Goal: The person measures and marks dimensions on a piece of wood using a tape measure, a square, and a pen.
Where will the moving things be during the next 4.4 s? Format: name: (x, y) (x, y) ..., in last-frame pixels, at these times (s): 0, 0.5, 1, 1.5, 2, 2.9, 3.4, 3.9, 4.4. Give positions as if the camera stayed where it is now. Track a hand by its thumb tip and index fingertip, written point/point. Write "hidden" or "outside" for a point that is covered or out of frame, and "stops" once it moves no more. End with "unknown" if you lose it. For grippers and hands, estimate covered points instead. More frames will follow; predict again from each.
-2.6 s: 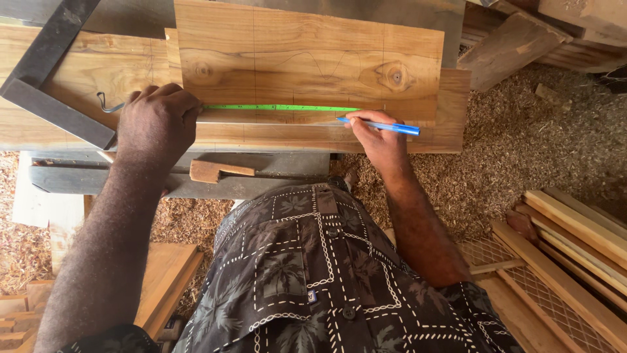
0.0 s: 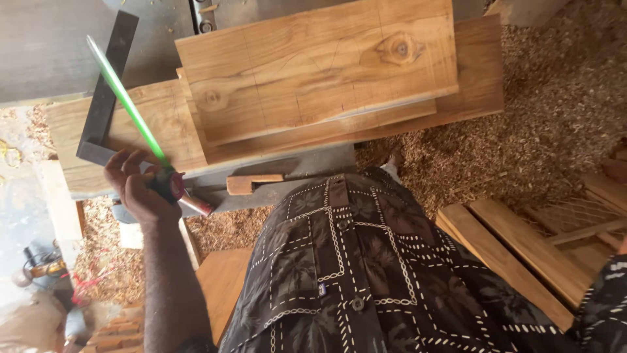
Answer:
purple tape measure with green blade: (168, 183) (162, 166) (155, 149) stops
blue ballpoint pen: hidden hidden hidden (463, 124) (467, 127) (405, 128) (408, 134) (401, 133) (402, 136)
black metal try square: (100, 120) (100, 120) (100, 120) (100, 120) (100, 120) (100, 120) (100, 120) (100, 120) (75, 137)
left hand: (145, 179)/(122, 152) (156, 142)/(136, 123) (162, 141)/(141, 127) (141, 162)/(88, 164) (126, 160)/(81, 158) (200, 173)/(166, 152) (137, 196)/(105, 184) (130, 180)/(94, 187) (98, 160)/(81, 174)

